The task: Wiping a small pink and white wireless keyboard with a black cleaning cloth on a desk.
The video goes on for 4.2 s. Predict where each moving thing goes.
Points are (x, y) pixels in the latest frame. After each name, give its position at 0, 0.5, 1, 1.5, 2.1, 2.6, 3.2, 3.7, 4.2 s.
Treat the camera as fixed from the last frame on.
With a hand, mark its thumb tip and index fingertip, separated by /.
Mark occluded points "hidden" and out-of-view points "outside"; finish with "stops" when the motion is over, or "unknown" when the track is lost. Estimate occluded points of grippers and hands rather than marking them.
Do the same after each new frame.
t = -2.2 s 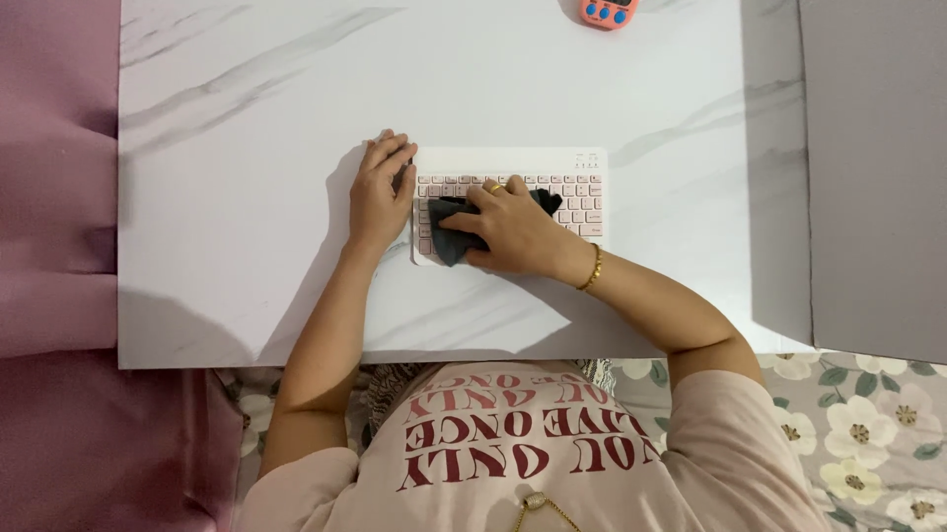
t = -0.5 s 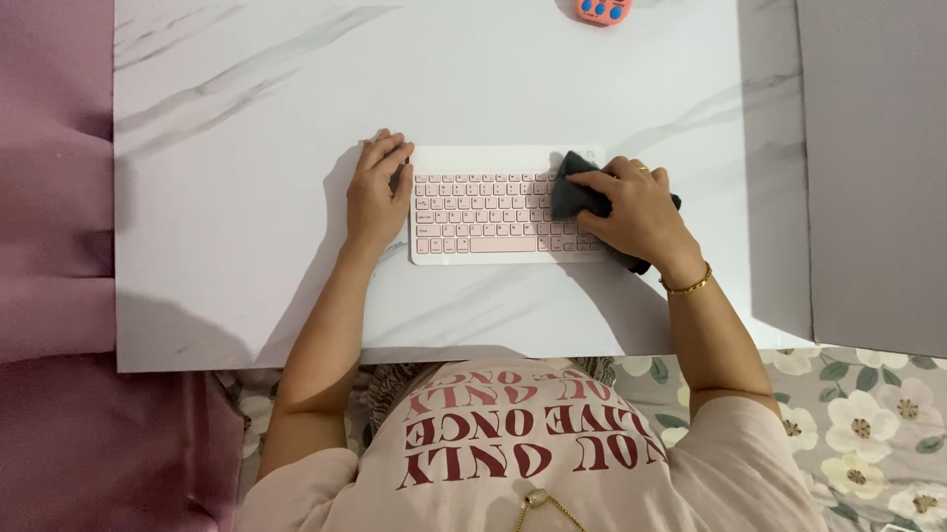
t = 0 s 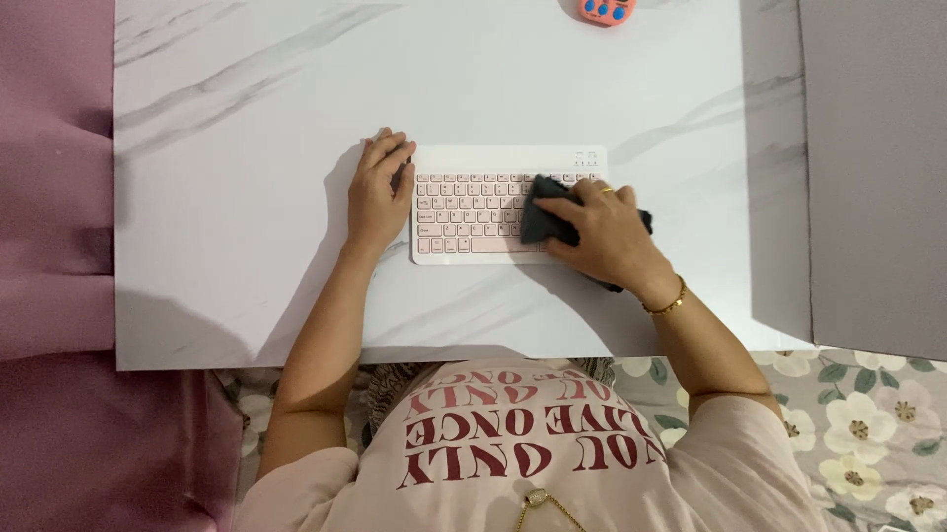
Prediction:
black cleaning cloth: (549, 217) (483, 218) (441, 185) (532, 193) (603, 206) (582, 218) (586, 231) (590, 243) (578, 261)
right hand: (553, 241)/(546, 202) (490, 248)/(475, 209) (444, 220)/(431, 179) (533, 220)/(525, 180) (602, 233)/(606, 195) (583, 244)/(583, 204) (586, 252)/(577, 217) (591, 267)/(594, 232) (580, 287)/(571, 250)

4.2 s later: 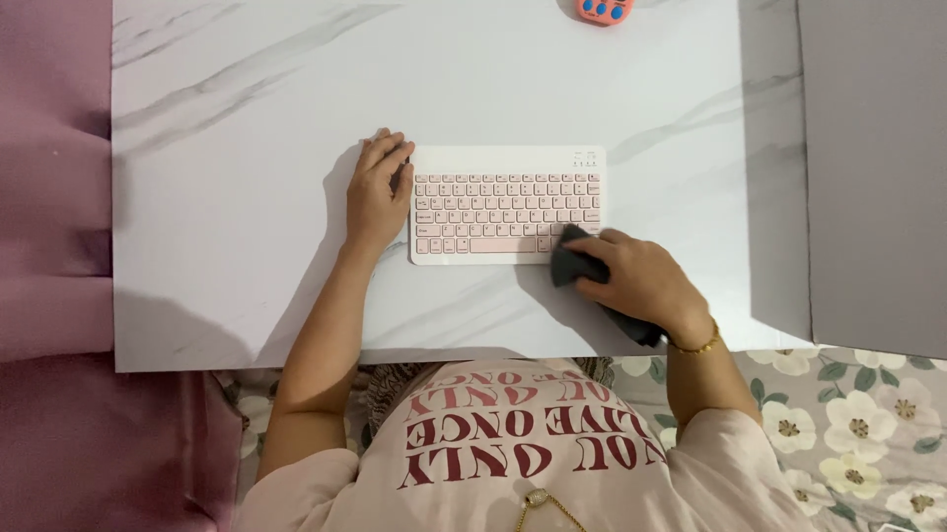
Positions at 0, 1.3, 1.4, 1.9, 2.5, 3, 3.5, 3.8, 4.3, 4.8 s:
black cleaning cloth: (579, 262) (585, 181) (575, 185) (575, 170) (565, 164) (526, 152) (450, 155) (448, 156) (444, 156) (460, 205)
right hand: (580, 287)/(571, 250) (579, 202)/(588, 165) (573, 208)/(577, 170) (571, 192)/(570, 158) (564, 188)/(557, 155) (530, 166)/(528, 137) (453, 173)/(446, 150) (451, 172)/(447, 150) (451, 174)/(439, 151) (473, 222)/(456, 200)

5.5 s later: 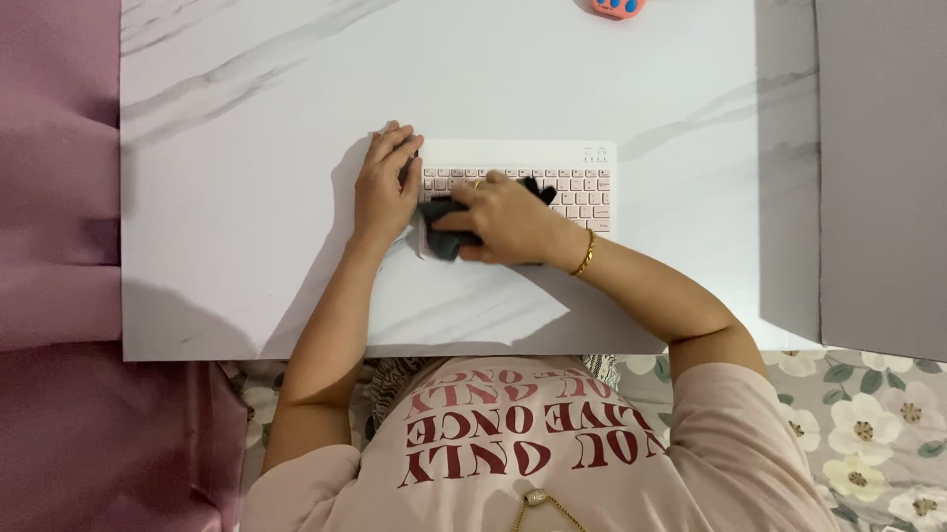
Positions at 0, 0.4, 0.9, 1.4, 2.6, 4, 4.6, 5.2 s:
black cleaning cloth: (447, 232) (445, 247) (452, 241) (469, 236) (477, 234) (481, 257) (606, 261) (629, 228)
right hand: (463, 250)/(441, 225) (467, 269)/(444, 244) (472, 265)/(446, 240) (487, 261)/(461, 239) (496, 258)/(468, 232) (497, 288)/(472, 257) (614, 289)/(592, 256) (633, 258)/(622, 224)

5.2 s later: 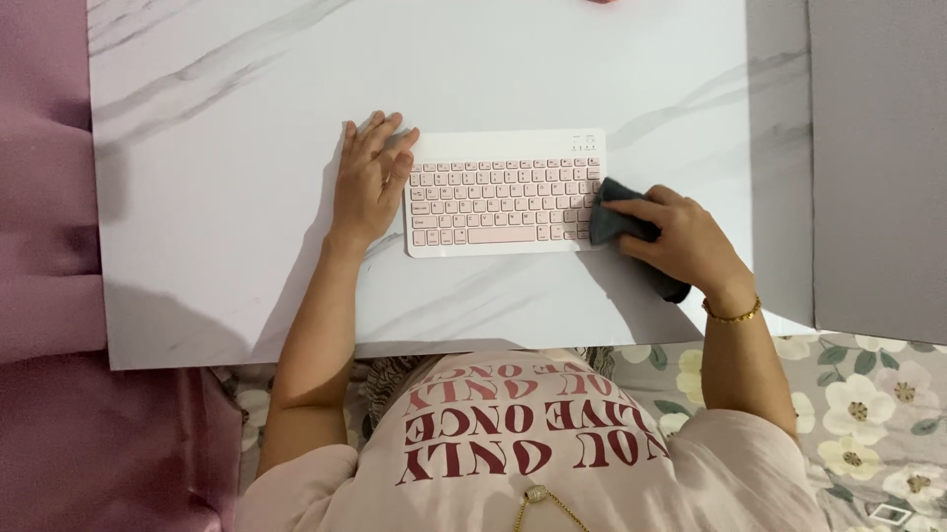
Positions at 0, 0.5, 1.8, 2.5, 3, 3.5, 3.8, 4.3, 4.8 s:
black cleaning cloth: (620, 219) (618, 167) (548, 148) (476, 151) (471, 149) (502, 165) (518, 238) (527, 237) (501, 240)
right hand: (625, 250)/(613, 215) (613, 192)/(615, 155) (547, 167)/(545, 137) (477, 173)/(468, 144) (477, 172)/(466, 143) (507, 180)/(494, 154) (527, 263)/(510, 240) (538, 262)/(519, 235) (514, 264)/(490, 238)

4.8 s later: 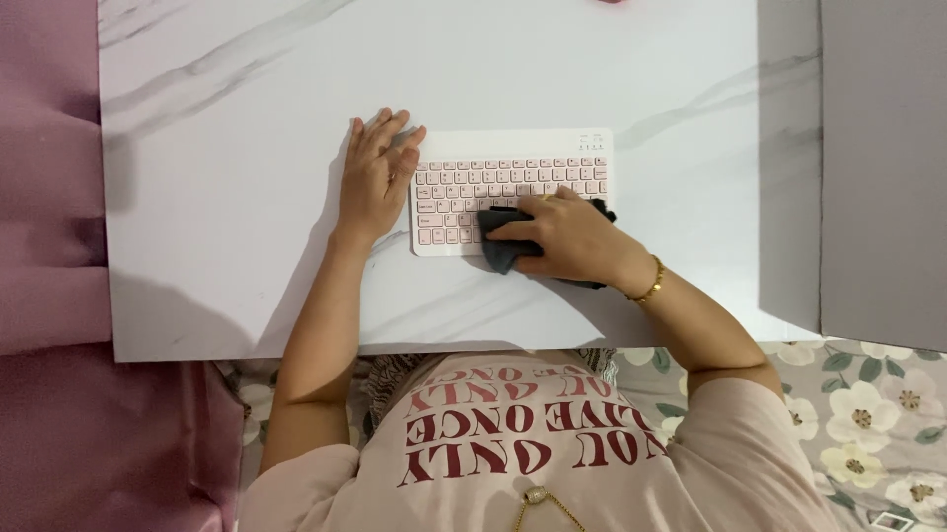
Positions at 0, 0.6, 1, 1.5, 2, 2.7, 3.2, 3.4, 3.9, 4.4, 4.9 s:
black cleaning cloth: (506, 241) (470, 252) (505, 258) (514, 257) (470, 258) (423, 229) (429, 189) (455, 156) (533, 152) (506, 153) (618, 154)
right hand: (519, 265)/(496, 239) (488, 281)/(460, 251) (522, 284)/(498, 259) (530, 286)/(507, 260) (487, 282)/(465, 260) (436, 252)/(415, 223) (436, 217)/(428, 183) (457, 184)/(447, 151) (529, 177)/(520, 143) (507, 175)/(496, 144) (618, 174)/(611, 140)

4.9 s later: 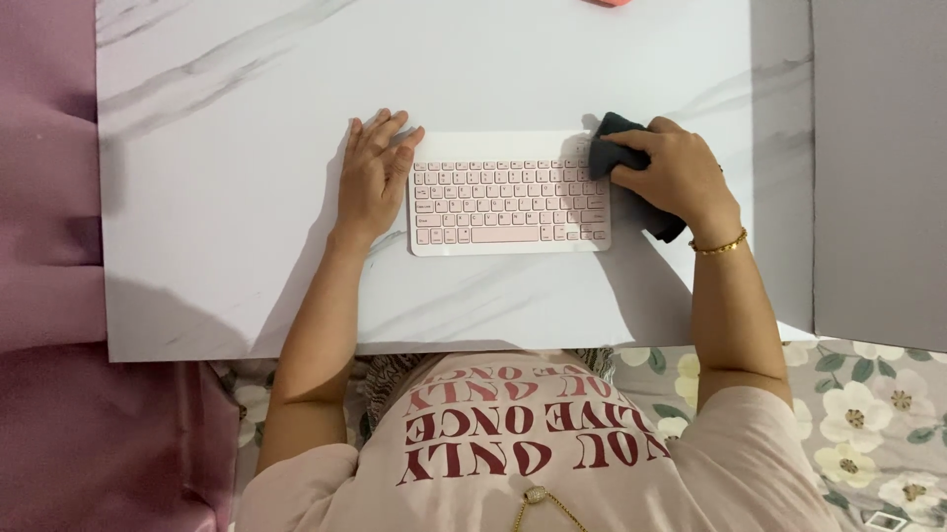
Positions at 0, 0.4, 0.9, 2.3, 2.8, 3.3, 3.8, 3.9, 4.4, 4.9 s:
black cleaning cloth: (618, 154) (626, 166) (627, 179) (533, 252) (572, 237) (617, 159) (624, 166) (625, 176) (631, 234) (519, 252)
right hand: (618, 174)/(611, 140) (629, 185)/(620, 151) (629, 201)/(622, 169) (543, 281)/(520, 248) (577, 268)/(555, 236) (613, 186)/(614, 146) (621, 192)/(618, 153) (624, 200)/(619, 161) (633, 258)/(617, 217) (524, 284)/(503, 248)

